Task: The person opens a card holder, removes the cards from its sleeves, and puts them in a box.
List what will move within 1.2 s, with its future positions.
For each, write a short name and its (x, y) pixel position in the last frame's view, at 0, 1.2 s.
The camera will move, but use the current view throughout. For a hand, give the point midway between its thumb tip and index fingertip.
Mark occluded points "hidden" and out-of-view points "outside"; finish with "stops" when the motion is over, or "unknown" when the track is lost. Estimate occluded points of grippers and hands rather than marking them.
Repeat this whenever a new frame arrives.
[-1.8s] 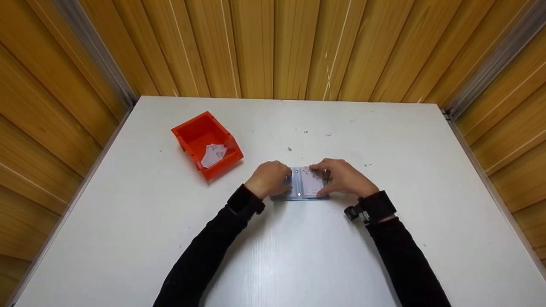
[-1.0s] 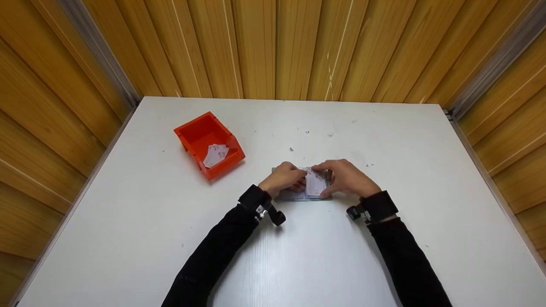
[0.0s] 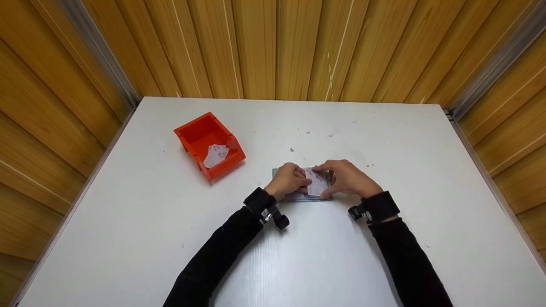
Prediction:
white patterned card: (315, 182) (291, 179)
left hand: (314, 182) (289, 179)

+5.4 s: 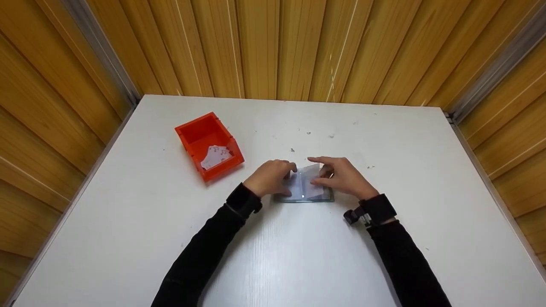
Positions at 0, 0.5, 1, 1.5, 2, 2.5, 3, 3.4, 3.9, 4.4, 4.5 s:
white patterned card: hidden hidden (316, 184) (316, 184) (317, 184) (319, 183) (318, 184) (314, 184) (297, 183) (295, 157) (289, 144)
left hand: (299, 185) (297, 167) (296, 186) (312, 183) (317, 179) (315, 185) (317, 185) (309, 185) (298, 184) (297, 160) (290, 147)
right hand: (314, 175) (307, 184) (320, 187) (325, 188) stops

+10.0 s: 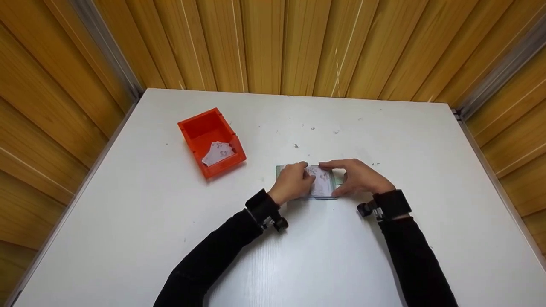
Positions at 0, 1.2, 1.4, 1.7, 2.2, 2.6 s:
white patterned card: (321, 182) (321, 182) (321, 182) (319, 182) (304, 179) (289, 172)
left hand: (317, 175) (320, 184) (320, 184) (318, 184) (303, 183) (287, 170)

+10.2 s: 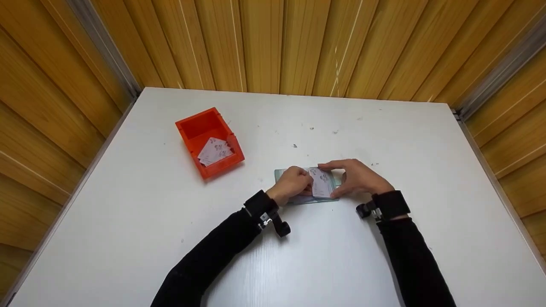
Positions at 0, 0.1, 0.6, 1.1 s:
white patterned card: (320, 182) (320, 183) (310, 181) (299, 177)
left hand: (318, 185) (318, 184) (308, 184) (298, 177)

